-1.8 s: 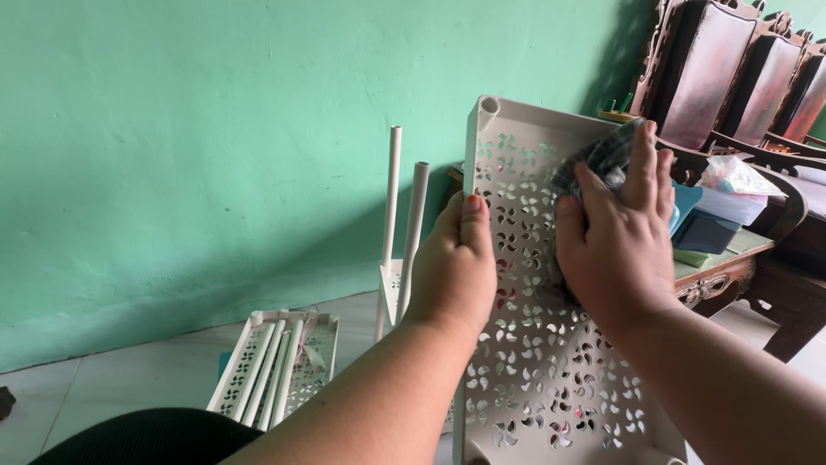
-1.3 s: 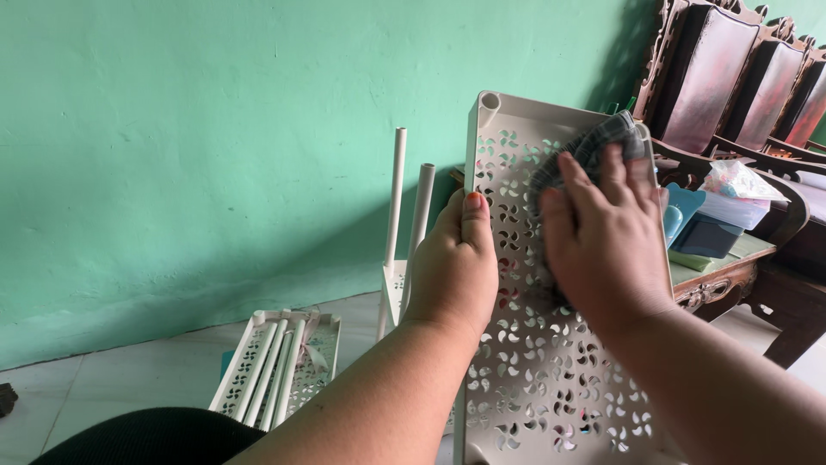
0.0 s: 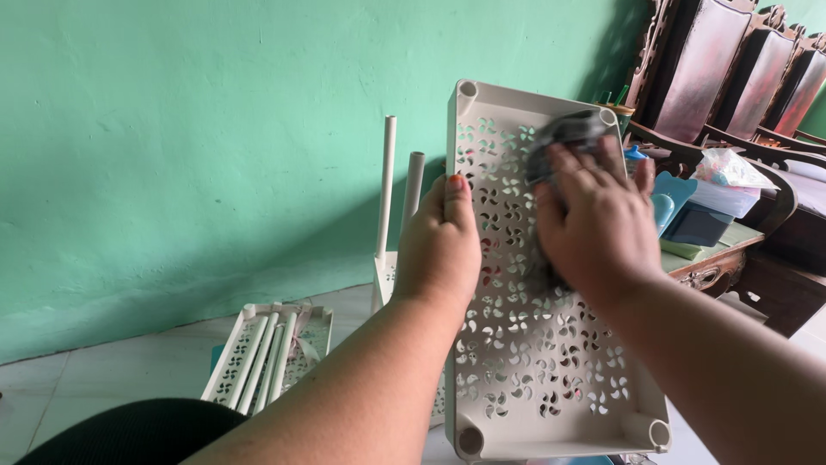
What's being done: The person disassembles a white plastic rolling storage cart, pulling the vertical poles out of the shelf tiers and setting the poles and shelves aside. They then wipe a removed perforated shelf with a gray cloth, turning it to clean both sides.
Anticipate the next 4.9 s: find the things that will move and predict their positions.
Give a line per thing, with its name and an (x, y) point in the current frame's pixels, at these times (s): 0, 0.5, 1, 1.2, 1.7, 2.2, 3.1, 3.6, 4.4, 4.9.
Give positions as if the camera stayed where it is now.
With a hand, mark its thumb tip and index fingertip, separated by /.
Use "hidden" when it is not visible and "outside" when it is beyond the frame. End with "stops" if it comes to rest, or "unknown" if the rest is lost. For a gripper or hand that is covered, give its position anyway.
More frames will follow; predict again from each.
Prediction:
white perforated plastic shelf tray: (547, 258) (546, 253) (557, 256) (540, 267) (532, 246) (534, 239) (530, 212) (552, 168) (537, 161) (532, 155)
gray checked cloth: (565, 174) (578, 176) (571, 173) (483, 205) (494, 210) (509, 225) (620, 235) (585, 185) (591, 198) (569, 203)
left hand: (461, 180)/(469, 187) (458, 170)/(463, 176) (465, 179)/(473, 191) (454, 178)/(459, 185) (445, 164)/(449, 166) (438, 163)/(444, 168) (461, 130)/(444, 134) (485, 174)/(489, 203) (464, 171)/(476, 199) (454, 170)/(466, 193)
right hand: (541, 188)/(553, 145) (552, 187)/(549, 146) (544, 168)/(548, 131) (476, 219)/(469, 179) (499, 242)/(487, 194) (510, 253)/(498, 203) (596, 227)/(614, 210) (535, 214)/(555, 160) (558, 207)/(556, 159) (547, 195)/(564, 145)

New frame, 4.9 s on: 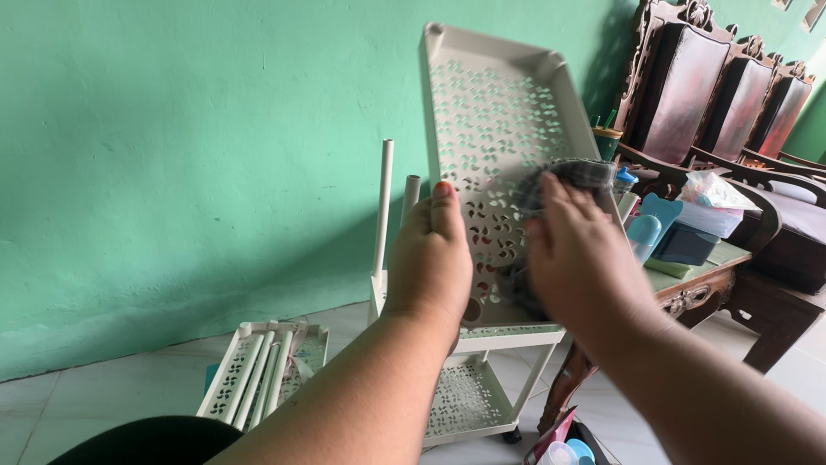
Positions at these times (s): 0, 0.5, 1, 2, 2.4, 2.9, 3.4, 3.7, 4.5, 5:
white perforated plastic shelf tray: (516, 174) (517, 178) (524, 183) (515, 179) (509, 172) (541, 183) (538, 179) (537, 187) (516, 172) (526, 185)
gray checked cloth: (552, 220) (507, 236) (492, 266) (554, 253) (552, 253) (542, 251) (519, 263) (557, 259) (532, 251) (537, 252)
left hand: (442, 189)/(455, 211) (449, 186)/(458, 211) (450, 189)/(461, 213) (444, 197)/(458, 221) (441, 192)/(457, 218) (471, 195)/(478, 228) (465, 189)/(473, 212) (467, 194)/(476, 222) (452, 185)/(464, 214) (454, 191)/(465, 227)
right hand: (531, 213)/(546, 165) (500, 253)/(499, 206) (493, 254)/(475, 196) (545, 214)/(540, 166) (552, 215)/(544, 170) (545, 202)/(555, 152) (517, 221)/(527, 177) (551, 210)/(554, 163) (532, 233)/(537, 181) (529, 227)/(531, 176)

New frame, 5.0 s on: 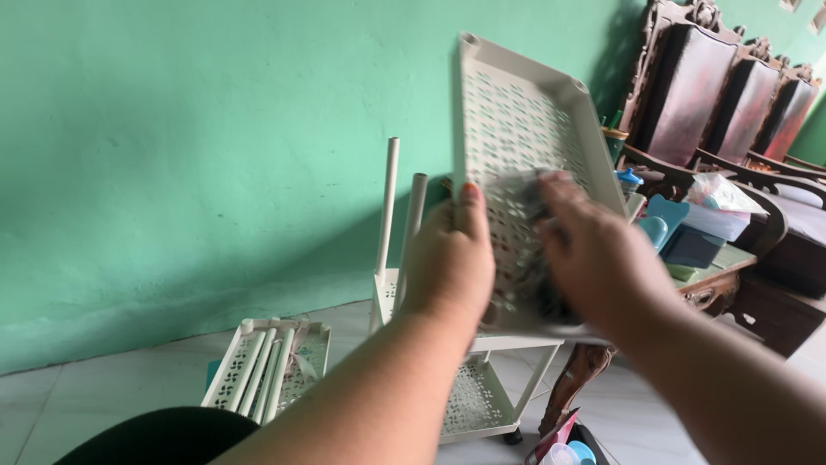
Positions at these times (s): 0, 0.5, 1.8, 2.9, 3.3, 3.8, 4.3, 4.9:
white perforated plastic shelf tray: (539, 183) (558, 194) (565, 201) (548, 185) (529, 165) (523, 151) (521, 151) (534, 170)
gray checked cloth: (549, 252) (572, 242) (572, 258) (510, 250) (525, 328) (515, 350) (526, 357) (569, 339)
left hand: (467, 188)/(476, 225) (481, 189)/(492, 232) (496, 186)/(502, 223) (482, 179)/(489, 210) (463, 170)/(466, 194) (457, 170)/(459, 191) (456, 163)/(460, 194) (471, 170)/(469, 196)
right hand: (541, 227)/(543, 175) (574, 212)/(570, 157) (574, 232)/(573, 181) (515, 280)/(495, 224) (512, 291)/(503, 260) (502, 318)/(504, 298) (517, 321)/(505, 286) (576, 288)/(570, 270)

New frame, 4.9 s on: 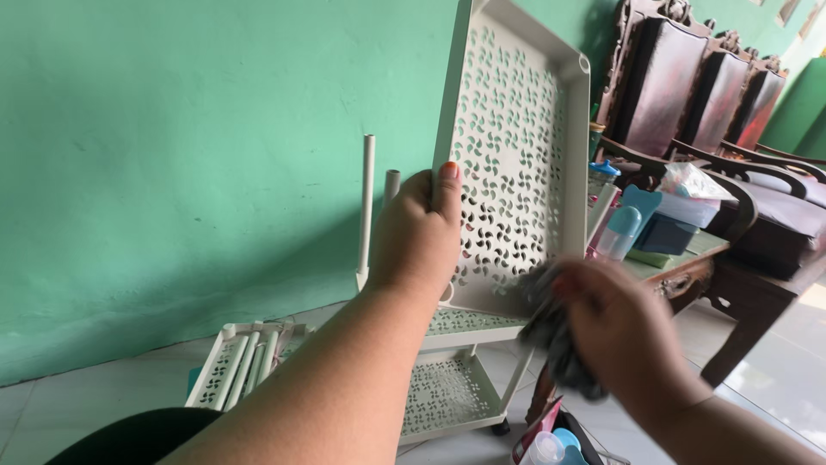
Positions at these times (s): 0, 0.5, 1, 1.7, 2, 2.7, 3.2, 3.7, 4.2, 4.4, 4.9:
white perforated plastic shelf tray: (514, 161) (548, 190) (573, 143) (590, 173) (579, 183) (586, 189) (573, 189) (576, 201) (610, 179) (605, 198) (583, 210)
gray checked cloth: (555, 329) (608, 354) (545, 340) (518, 325) (555, 325) (518, 341) (537, 339) (584, 349) (536, 210) (587, 243) (597, 226)
left hand: (451, 164)/(450, 190) (439, 128)/(456, 161) (426, 199)/(437, 212) (425, 193)/(432, 204) (427, 190)/(435, 201) (433, 200)/(442, 223) (426, 199)/(433, 219) (428, 204)/(434, 224) (448, 208)/(460, 226) (445, 206)/(453, 223) (440, 210)/(453, 232)
right hand: (559, 279)/(553, 260) (573, 271)/(558, 289) (519, 273)/(509, 292) (506, 302)/(502, 270) (541, 295)/(539, 262) (516, 316)/(513, 284) (531, 299)/(529, 281) (576, 286)/(576, 281) (511, 221)/(537, 151) (581, 199)/(591, 139) (574, 208)/(570, 152)

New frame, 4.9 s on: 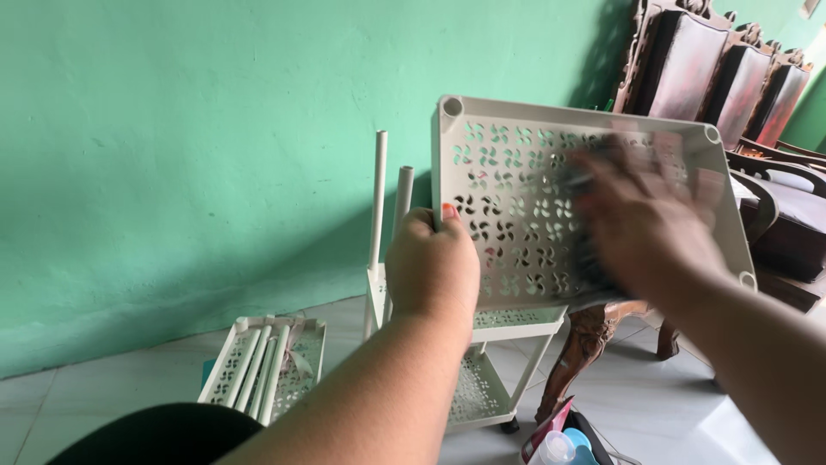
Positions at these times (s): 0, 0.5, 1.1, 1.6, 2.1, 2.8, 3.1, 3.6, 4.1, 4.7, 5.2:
white perforated plastic shelf tray: (590, 207) (601, 211) (582, 195) (582, 203) (560, 202) (528, 172) (504, 160) (486, 182) (489, 191) (499, 181) (516, 188)
gray checked cloth: (604, 222) (594, 233) (609, 241) (617, 243) (599, 234) (522, 201) (519, 192) (486, 212) (486, 222) (506, 203) (516, 203)
left hand: (445, 208)/(458, 230) (449, 211)/(462, 234) (446, 206)/(459, 225) (446, 203)/(462, 225) (427, 208)/(445, 228) (425, 163)/(435, 170) (406, 147)/(414, 155) (412, 163)/(422, 176) (413, 168)/(424, 175) (392, 169)/(395, 168) (395, 170)/(388, 172)
right hand: (581, 205)/(576, 148) (573, 208)/(569, 158) (609, 186)/(634, 141) (621, 192)/(655, 147) (576, 207)/(581, 158) (514, 186)/(515, 136) (513, 163)/(527, 127) (481, 181)/(483, 147) (480, 197)/(482, 162) (502, 172)/(498, 138) (503, 190)/(495, 145)

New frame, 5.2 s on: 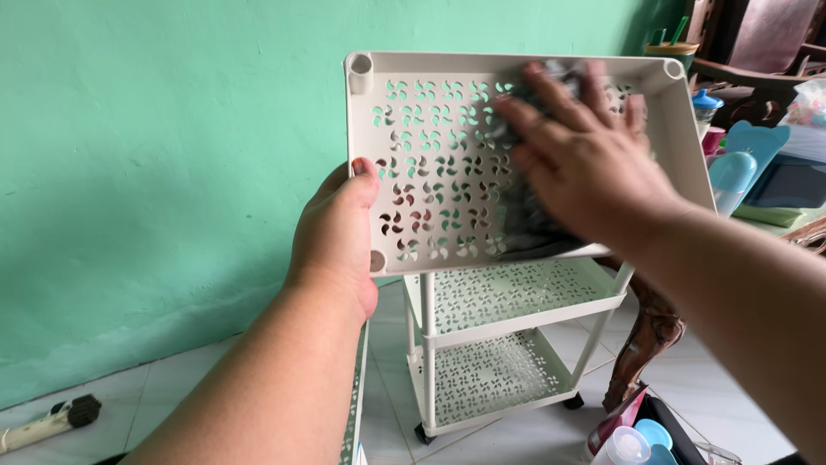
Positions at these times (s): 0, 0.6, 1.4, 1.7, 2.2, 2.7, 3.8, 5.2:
white perforated plastic shelf tray: (529, 158) (503, 167) (509, 152) (582, 178) (613, 190) (577, 168) (504, 175) (521, 171)
gray checked cloth: (536, 174) (529, 194) (559, 169) (511, 193) (543, 213) (529, 191) (465, 204) (574, 180)
left hand: (369, 160)/(371, 159) (387, 160)/(410, 164) (347, 155)/(362, 159) (398, 177)/(413, 180) (434, 191)/(448, 184) (414, 165)/(425, 165) (388, 161)/(407, 167) (360, 140)/(400, 175)
right hand: (516, 160)/(501, 103) (520, 152)/(533, 99) (575, 108)/(569, 73) (480, 201)/(468, 145) (510, 194)/(507, 126) (499, 172)/(510, 102) (454, 154)/(460, 106) (558, 136)/(583, 94)

